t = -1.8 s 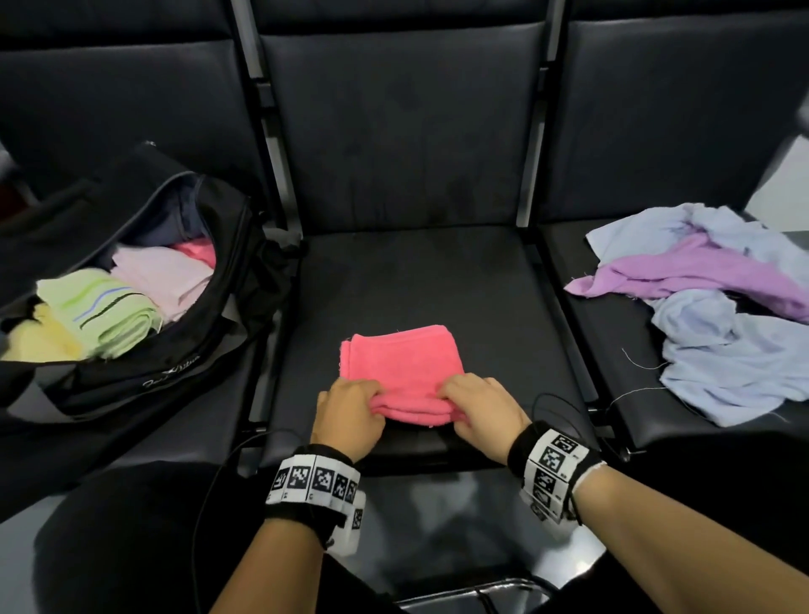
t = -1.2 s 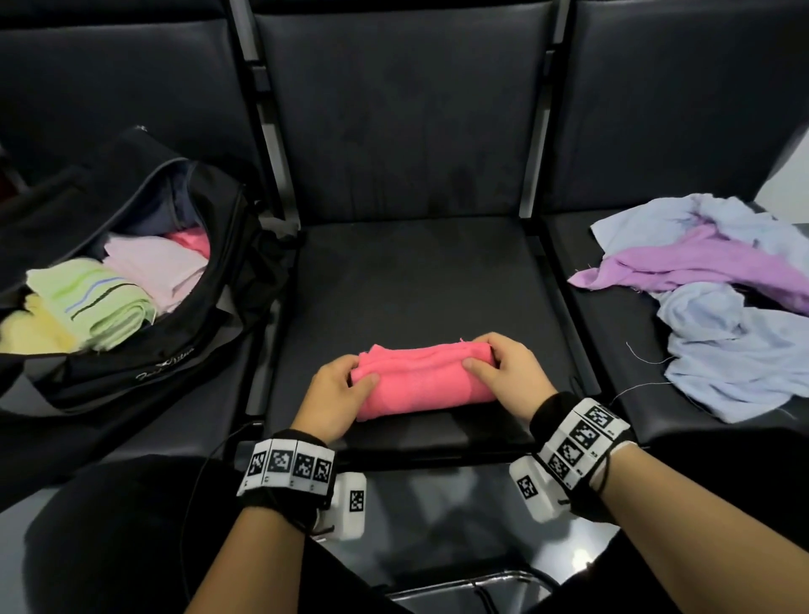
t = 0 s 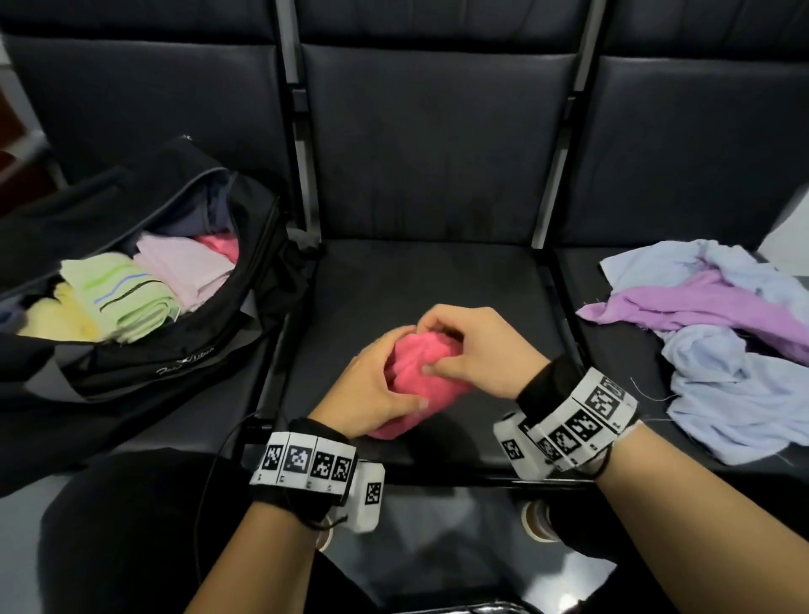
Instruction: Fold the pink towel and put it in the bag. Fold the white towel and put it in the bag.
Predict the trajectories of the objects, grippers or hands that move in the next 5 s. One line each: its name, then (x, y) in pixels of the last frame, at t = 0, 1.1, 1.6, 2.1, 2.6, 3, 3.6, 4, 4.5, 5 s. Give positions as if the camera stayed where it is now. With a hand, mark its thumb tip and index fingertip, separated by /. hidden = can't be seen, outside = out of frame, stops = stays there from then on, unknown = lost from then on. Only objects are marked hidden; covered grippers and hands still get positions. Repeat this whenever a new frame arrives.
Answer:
bright pink towel: (417, 377) (138, 284) (81, 271) (51, 317) (34, 326) (38, 322) (44, 317) stops
bluish white towel: (738, 392) (738, 392) (738, 392) (738, 392) (738, 392) (738, 392) (738, 392) (738, 392) (742, 414) (595, 376)
left hand: (426, 406)/(415, 333) (108, 276)/(106, 273) (37, 305)/(41, 292) outside outside outside/(18, 314) (274, 261)/(288, 248) (547, 294)/(562, 290) (617, 344)/(633, 343) (617, 317)/(633, 282)
right hand: (426, 371)/(421, 341) (138, 285)/(136, 268) (80, 264)/(87, 254) (66, 317)/(63, 312) (49, 326)/(24, 290) (73, 361)/(59, 335) (356, 275)/(353, 246) (640, 326)/(634, 303) (693, 365)/(674, 357) (645, 291)/(639, 284)

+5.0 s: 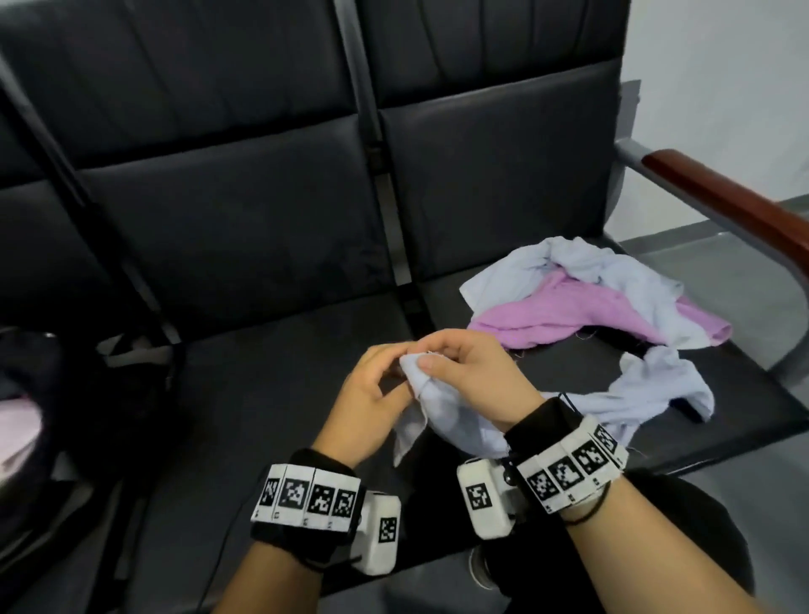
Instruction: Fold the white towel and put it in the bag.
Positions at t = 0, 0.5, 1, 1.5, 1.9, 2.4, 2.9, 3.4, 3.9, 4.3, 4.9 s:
bluish white towel: (461, 418) (381, 456) (381, 475) (364, 487) (340, 451) (327, 461) (352, 480) (319, 467) (283, 462) (315, 491) (321, 495)
left hand: (414, 384)/(420, 345) (244, 501)/(243, 452) (186, 532)/(181, 487) (120, 519)/(135, 500) outside (99, 512)/(118, 521) (232, 514)/(236, 522) (46, 506)/(48, 509) (1, 460)/(7, 458) (196, 488)/(203, 439) (201, 522)/(203, 502)
right hand: (420, 359)/(410, 356) (231, 444)/(214, 445) (218, 481)/(202, 484) (234, 528)/(212, 506) (316, 441)/(305, 442) (262, 471)/(277, 474) (226, 520)/(223, 521) (332, 468)/(314, 475) (289, 445)/(255, 440) (244, 538)/(227, 545) (237, 507)/(240, 513)

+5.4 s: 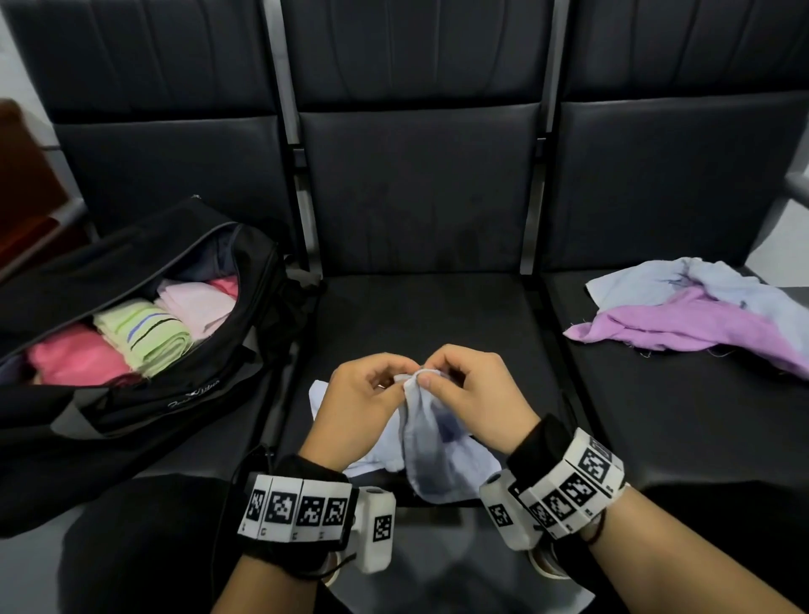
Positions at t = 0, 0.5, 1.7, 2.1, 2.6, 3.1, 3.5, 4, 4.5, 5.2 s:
bluish white towel: (427, 441) (424, 439) (356, 360) (392, 311) (397, 344) (407, 232) (417, 385) (423, 413) (423, 396) (424, 404)
left hand: (414, 381)/(425, 378) (405, 380)/(418, 372) (198, 272)/(212, 249) (184, 243)/(201, 220) (222, 245)/(239, 240) (221, 222)/(235, 203) (284, 393)/(292, 397) (297, 388)/(305, 377) (311, 350)/(317, 339) (320, 410)/(330, 398)
right hand: (419, 376)/(425, 383) (415, 383)/(422, 390) (514, 286)/(522, 286) (559, 227)/(561, 207) (567, 214)/(568, 218) (583, 182)/(581, 177) (545, 369)/(547, 369) (541, 367)/(538, 370) (525, 342)/(523, 343) (511, 397)/(520, 401)

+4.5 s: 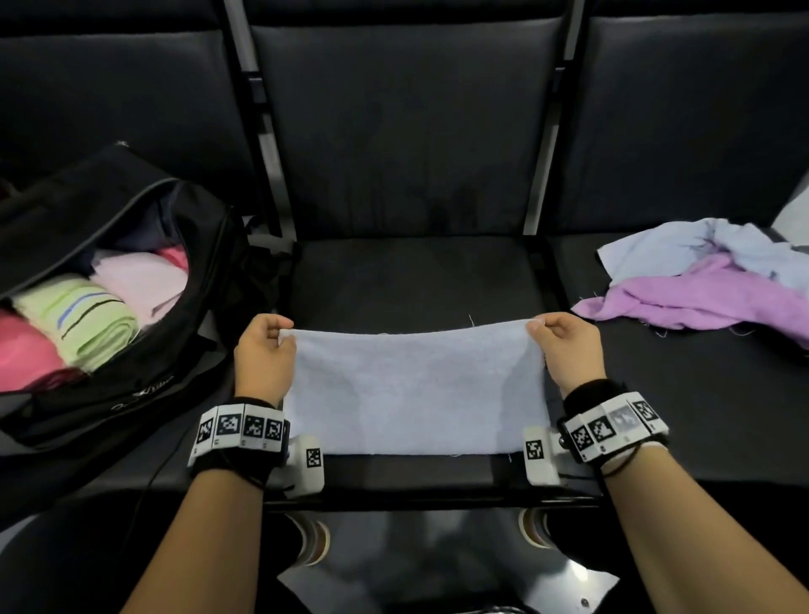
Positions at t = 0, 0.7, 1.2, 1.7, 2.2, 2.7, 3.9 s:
bluish white towel: (415, 390) (415, 395) (415, 403) (373, 406) (374, 403) (373, 402) (379, 384)
left hand: (282, 338)/(288, 325) (296, 404)/(309, 389) (317, 397)/(332, 385) (327, 401)/(326, 382) (318, 413)/(330, 375) (320, 420)/(339, 394) (335, 427)/(348, 420)
right hand: (532, 325)/(530, 327) (512, 386)/(523, 392) (505, 373)/(493, 367) (374, 391)/(376, 367) (411, 412)/(394, 400) (410, 459)/(391, 446) (435, 412)/(416, 407)

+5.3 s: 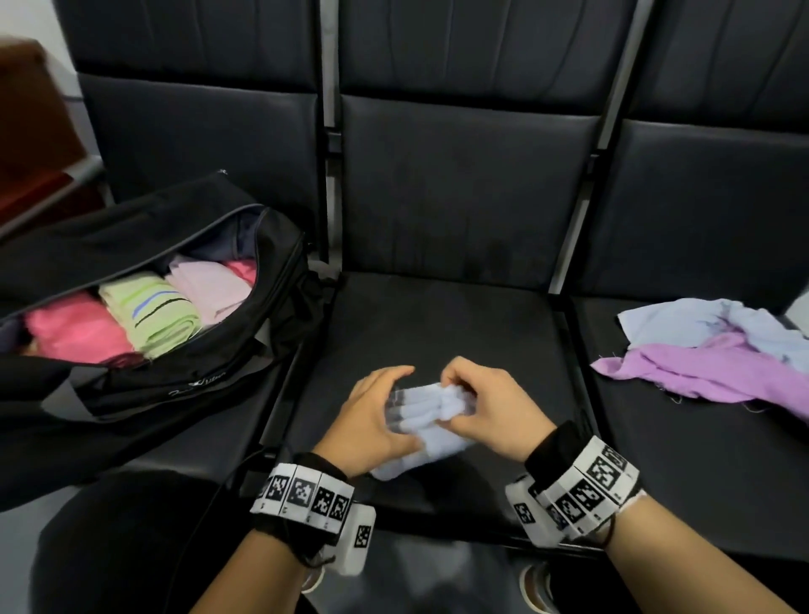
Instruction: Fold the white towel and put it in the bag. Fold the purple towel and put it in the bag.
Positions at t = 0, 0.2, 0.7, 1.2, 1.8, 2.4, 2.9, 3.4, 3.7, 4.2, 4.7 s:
bluish white towel: (423, 424) (413, 435) (311, 343) (127, 281) (56, 329) (14, 354) (4, 359) (33, 347) stops
purple towel: (710, 372) (710, 372) (710, 372) (710, 372) (710, 372) (710, 372) (710, 372) (710, 372) (710, 372) (710, 372) (715, 392)
black duffel bag: (152, 323) (152, 323) (152, 323) (152, 323) (188, 332) (108, 303) (108, 303) (126, 319) (159, 313) stops
left hand: (419, 442)/(417, 372) (422, 445)/(425, 408) (296, 332)/(291, 310) outside outside outside outside outside (150, 278)/(152, 257) (561, 337)/(569, 330) (605, 389)/(616, 380)
right hand: (447, 418)/(450, 394) (423, 417)/(412, 389) (288, 349)/(285, 320) (95, 275)/(97, 254) (37, 322)/(48, 306) outside (9, 375)/outside (70, 321)/(68, 295) (297, 299)/(295, 273) (663, 374)/(653, 355) (645, 379)/(638, 348)

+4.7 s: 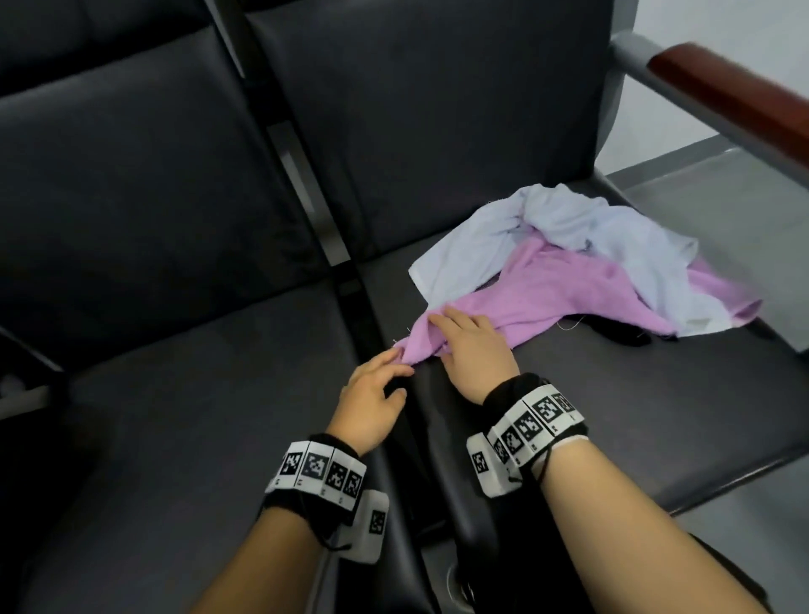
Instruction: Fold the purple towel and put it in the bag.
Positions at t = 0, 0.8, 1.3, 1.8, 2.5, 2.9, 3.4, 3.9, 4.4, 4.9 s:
purple towel: (556, 291) (523, 333) (400, 399) (415, 394) (380, 405) (198, 457) (260, 503) (274, 463) (179, 453) (148, 478)
left hand: (401, 392)/(414, 370) (156, 493)/(124, 491) outside outside outside outside outside outside outside outside
right hand: (445, 351)/(431, 314) (258, 506)/(267, 501) (201, 595)/outside outside outside outside outside outside (243, 521)/(208, 527) outside

